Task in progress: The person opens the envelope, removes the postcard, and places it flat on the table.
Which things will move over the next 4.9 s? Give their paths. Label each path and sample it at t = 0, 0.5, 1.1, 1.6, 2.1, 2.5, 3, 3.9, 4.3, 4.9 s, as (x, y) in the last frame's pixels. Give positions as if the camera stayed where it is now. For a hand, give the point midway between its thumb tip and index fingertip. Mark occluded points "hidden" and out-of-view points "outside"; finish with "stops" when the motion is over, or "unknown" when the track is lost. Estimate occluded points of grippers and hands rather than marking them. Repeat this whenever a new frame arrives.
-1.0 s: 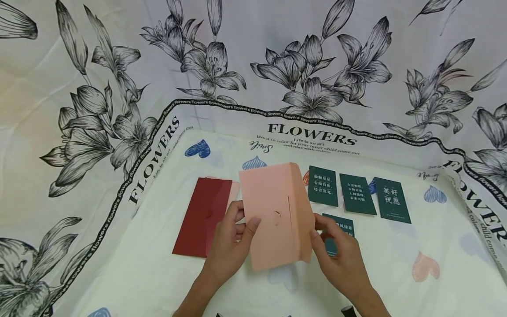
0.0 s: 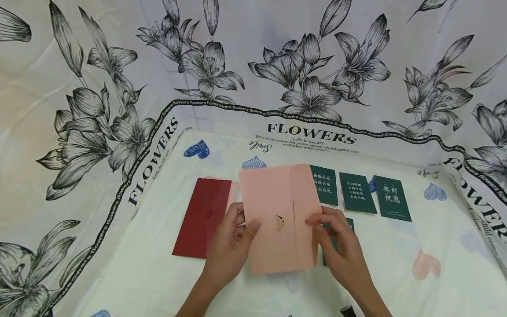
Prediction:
pink envelope: (272, 220) (279, 224) (272, 221) (268, 221) (264, 220) (261, 222) (255, 223) (262, 231) (263, 231) (266, 234)
dark green postcard: hidden hidden (299, 231) (308, 228) (315, 225) (337, 228) (379, 231) (398, 250) (391, 253) (388, 252)
left hand: (253, 217) (262, 220) (255, 215) (251, 214) (247, 213) (240, 209) (234, 202) (247, 206) (247, 206) (251, 208)
right hand: (308, 226) (297, 234) (306, 228) (319, 223) (333, 220) (355, 220) (397, 223) (414, 241) (408, 245) (405, 250)

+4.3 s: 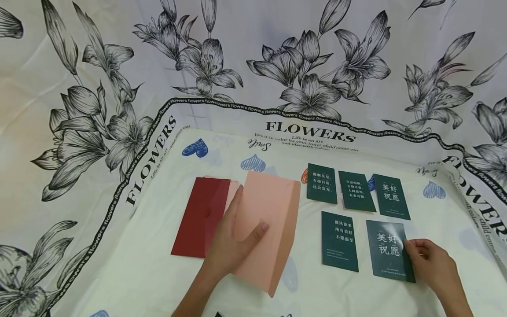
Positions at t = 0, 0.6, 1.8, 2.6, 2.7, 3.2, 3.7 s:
pink envelope: (262, 231) (266, 233) (289, 238) (293, 240) (293, 240) (287, 238) (223, 215)
left hand: (246, 205) (250, 207) (271, 219) (274, 223) (273, 221) (264, 217) (206, 198)
right hand: (407, 244) (404, 249) (299, 240) (296, 236) (295, 236) (287, 237) (300, 232)

